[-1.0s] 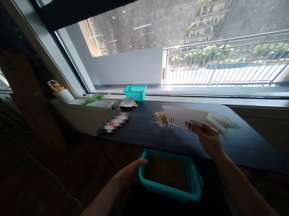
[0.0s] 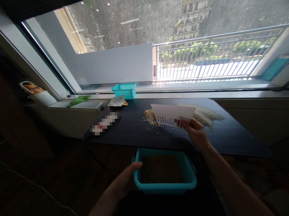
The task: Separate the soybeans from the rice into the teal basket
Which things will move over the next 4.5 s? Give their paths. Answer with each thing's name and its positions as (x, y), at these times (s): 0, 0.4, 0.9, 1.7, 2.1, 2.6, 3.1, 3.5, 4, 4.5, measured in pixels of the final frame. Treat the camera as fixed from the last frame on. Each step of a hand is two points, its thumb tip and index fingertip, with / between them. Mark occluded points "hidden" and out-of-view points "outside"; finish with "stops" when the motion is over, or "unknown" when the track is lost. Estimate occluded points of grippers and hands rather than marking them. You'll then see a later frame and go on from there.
teal plastic basket with soybeans: (164, 172) (162, 170) (161, 170) (156, 168) (157, 169) (158, 169) (157, 168) (157, 168) (157, 168) (144, 166)
white slotted plastic scraper: (173, 115) (175, 117) (173, 118) (174, 129) (178, 117) (172, 118) (171, 119) (171, 121) (170, 122) (147, 121)
left hand: (141, 162)/(147, 163) (140, 161)/(146, 162) (139, 161)/(145, 162) (135, 160)/(141, 161) (135, 160)/(141, 162) (136, 161)/(141, 161) (135, 160)/(141, 161) (135, 160)/(141, 161) (135, 160)/(142, 161) (125, 160)/(132, 161)
right hand: (181, 120)/(180, 118) (183, 121)/(182, 117) (182, 123)/(181, 118) (180, 139)/(180, 137) (182, 125)/(181, 125) (176, 124)/(175, 123) (177, 124)/(176, 123) (176, 126)/(176, 124) (176, 127)/(175, 127) (155, 126)/(154, 125)

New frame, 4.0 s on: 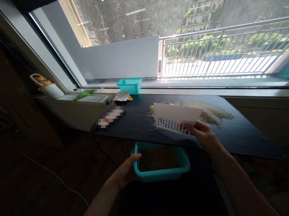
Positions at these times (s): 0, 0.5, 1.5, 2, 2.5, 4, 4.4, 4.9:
teal plastic basket with soybeans: (161, 162) (149, 160) (155, 162) (165, 164) (164, 163) (157, 160) (159, 162) (160, 161)
white slotted plastic scraper: (177, 118) (153, 116) (190, 120) (197, 113) (183, 112) (176, 110) (176, 113) (175, 113)
left hand: (140, 153)/(146, 154) (130, 152)/(136, 154) (137, 153)/(142, 154) (145, 153)/(149, 155) (144, 153)/(149, 155) (135, 153)/(141, 154) (138, 153)/(144, 154) (140, 153)/(145, 153)
right hand: (183, 124)/(182, 123) (162, 121)/(160, 121) (191, 130)/(190, 129) (198, 124)/(196, 124) (186, 120)/(184, 118) (182, 116)/(182, 116) stops

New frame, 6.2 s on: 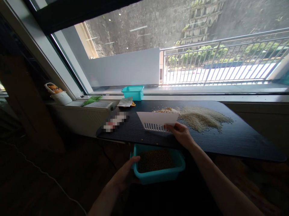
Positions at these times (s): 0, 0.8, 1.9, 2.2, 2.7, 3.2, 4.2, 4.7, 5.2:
teal plastic basket with soybeans: (158, 163) (165, 165) (164, 166) (164, 166) (163, 165) (163, 165) (159, 163) (153, 161) (148, 162)
white slotted plastic scraper: (157, 121) (180, 116) (173, 116) (170, 116) (168, 115) (176, 118) (168, 127) (158, 136) (145, 128)
left hand: (138, 156)/(144, 157) (143, 157)/(149, 158) (144, 157)/(149, 158) (145, 156)/(150, 158) (144, 156)/(149, 157) (143, 156)/(149, 158) (140, 155)/(146, 158) (135, 156)/(141, 158) (131, 157)/(136, 159)
right hand: (166, 125)/(165, 125) (184, 125)/(183, 124) (181, 121)/(180, 122) (180, 121)/(179, 122) (176, 119)/(176, 120) (186, 123)/(184, 123) (177, 131)/(175, 131) (169, 142)/(166, 138) (155, 133)/(152, 131)

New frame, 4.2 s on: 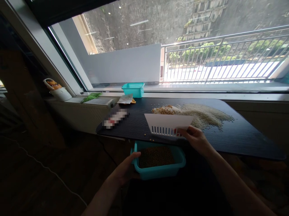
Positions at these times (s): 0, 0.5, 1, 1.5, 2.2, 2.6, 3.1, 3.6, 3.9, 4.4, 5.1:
teal plastic basket with soybeans: (158, 160) (153, 158) (148, 159) (163, 162) (166, 165) (170, 165) (172, 166) (173, 166) (171, 166) (167, 164) (167, 165)
white slotted plastic scraper: (168, 125) (159, 133) (145, 126) (186, 115) (182, 113) (182, 115) (186, 117) (189, 122) (177, 121) (186, 134) (190, 119)
left hand: (140, 152)/(146, 154) (135, 152)/(141, 154) (131, 153)/(136, 156) (143, 154)/(149, 156) (146, 154)/(151, 156) (149, 154)/(154, 156) (151, 154)/(156, 156) (152, 155)/(157, 157) (150, 155)/(155, 157) (147, 153)/(152, 156) (148, 154)/(152, 156)
right hand: (177, 128)/(176, 128) (169, 139)/(166, 135) (156, 131)/(153, 128) (192, 123)/(191, 123) (189, 118)/(188, 119) (190, 121)/(189, 122) (195, 124)/(193, 123) (197, 129)/(195, 128) (187, 127)/(185, 126) (199, 140)/(195, 138) (199, 125)/(197, 125)

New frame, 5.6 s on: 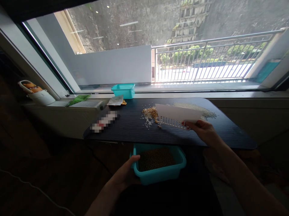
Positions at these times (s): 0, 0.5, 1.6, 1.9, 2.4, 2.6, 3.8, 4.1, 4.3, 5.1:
teal plastic basket with soybeans: (158, 163) (158, 162) (157, 163) (157, 162) (155, 161) (153, 160) (156, 162) (155, 161) (154, 161) (151, 159)
white slotted plastic scraper: (177, 116) (169, 124) (173, 115) (171, 116) (163, 122) (159, 130) (170, 115) (169, 113) (169, 115) (162, 121)
left hand: (139, 155)/(145, 157) (139, 154)/(144, 156) (138, 154)/(143, 156) (137, 154)/(143, 155) (136, 154)/(142, 155) (134, 153)/(140, 155) (137, 155)/(142, 156) (136, 154)/(142, 156) (135, 153)/(141, 155) (133, 152)/(139, 155)
right hand: (184, 122)/(183, 122) (178, 130)/(176, 130) (179, 120)/(178, 121) (178, 121)/(177, 121) (172, 128)/(170, 126) (170, 134)/(167, 130) (177, 122)/(176, 121) (175, 118)/(174, 119) (176, 120)/(176, 120) (170, 127)/(169, 126)

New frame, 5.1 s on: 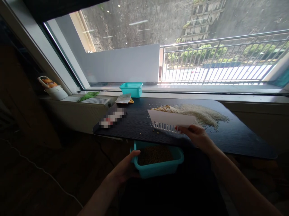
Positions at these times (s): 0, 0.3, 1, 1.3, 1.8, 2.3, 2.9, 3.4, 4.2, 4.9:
teal plastic basket with soybeans: (158, 158) (151, 157) (156, 160) (165, 163) (164, 163) (164, 162) (171, 164) (163, 161) stops
white slotted plastic scraper: (171, 121) (156, 123) (189, 114) (182, 114) (174, 114) (175, 120) (193, 122) (185, 119) (178, 119) (174, 123)
left hand: (140, 150)/(145, 153) (133, 150)/(139, 154) (136, 151)/(142, 155) (144, 153)/(150, 156) (144, 153)/(149, 155) (145, 152)/(150, 154) (150, 153)/(155, 155) (145, 151)/(150, 155) stops
right hand: (179, 128)/(178, 127) (165, 129)/(163, 127) (192, 124)/(191, 123) (189, 121)/(188, 120) (182, 118)/(180, 118) (184, 125)/(183, 124) (200, 128)/(198, 127) (193, 127)/(192, 126) (188, 124)/(186, 125) (185, 128)/(182, 127)

